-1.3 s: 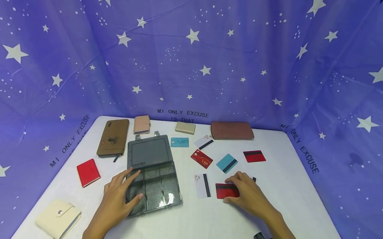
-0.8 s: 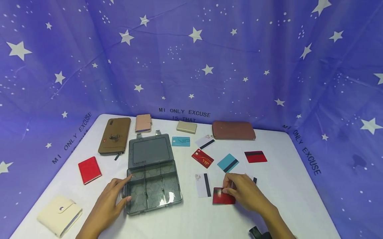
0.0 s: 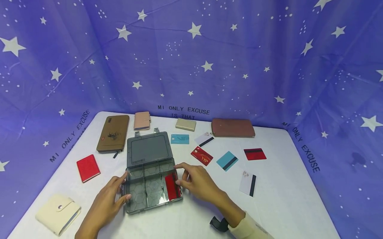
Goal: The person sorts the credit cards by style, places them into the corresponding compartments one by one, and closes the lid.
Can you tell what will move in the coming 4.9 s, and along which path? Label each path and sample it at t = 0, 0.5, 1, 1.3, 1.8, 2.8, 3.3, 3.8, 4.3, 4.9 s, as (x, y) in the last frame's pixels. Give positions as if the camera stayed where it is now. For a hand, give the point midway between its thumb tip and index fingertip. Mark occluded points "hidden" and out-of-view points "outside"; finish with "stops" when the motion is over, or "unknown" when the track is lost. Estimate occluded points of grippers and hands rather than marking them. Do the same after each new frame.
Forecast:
white card with black stripe: (202, 183) (202, 183) (196, 180) (178, 172) (154, 190) stops
red VIP card: (202, 156) (202, 156) (202, 156) (202, 156) (202, 156) (199, 154) (184, 158) (170, 187) stops
right hand: (184, 175) (207, 180) (203, 172) (187, 163) (169, 171) (207, 154) (194, 151) (180, 177) (183, 150) (184, 138)

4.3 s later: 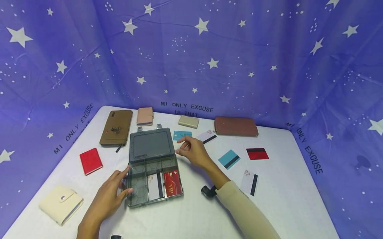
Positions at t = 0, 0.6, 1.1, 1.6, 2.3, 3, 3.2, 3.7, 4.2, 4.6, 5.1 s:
blue VIP card: (183, 135) (180, 135) (183, 141) (154, 168) (139, 191) stops
white card with black stripe: (207, 137) (207, 137) (207, 137) (207, 137) (207, 137) (205, 137) (204, 137) (198, 151) (169, 168) (156, 187) (156, 189)
right hand: (185, 147) (186, 135) (191, 135) (164, 158) (161, 165) (211, 138) (212, 137) (204, 146) (177, 158) (168, 174) (192, 166)

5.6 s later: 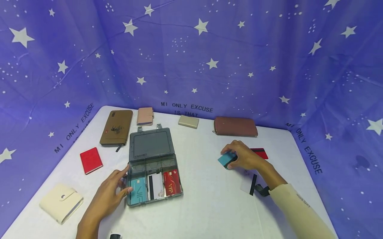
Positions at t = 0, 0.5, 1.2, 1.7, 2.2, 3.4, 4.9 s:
blue card with black stripe: (227, 159) (214, 168) (150, 186) (139, 190) stops
white card with black stripe: (248, 183) (248, 183) (248, 183) (248, 183) (248, 183) (228, 185) (155, 186)
right hand: (233, 160) (219, 163) (160, 174) (152, 177) (189, 175) (236, 177) (225, 153)

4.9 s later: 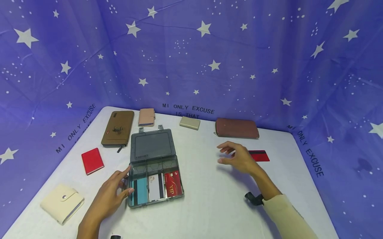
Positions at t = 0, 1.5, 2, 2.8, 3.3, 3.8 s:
gray plastic compartment case: (155, 167) (155, 167) (155, 167) (154, 163) (155, 179) (157, 175)
red card with black stripe: (259, 156) (193, 176) (173, 183) (173, 183) (173, 183) hidden
left hand: (141, 179) (141, 178) (141, 178) (140, 178) (126, 165) (148, 169)
right hand: (227, 155) (202, 168) (185, 163) (183, 137) (184, 151) (176, 185)

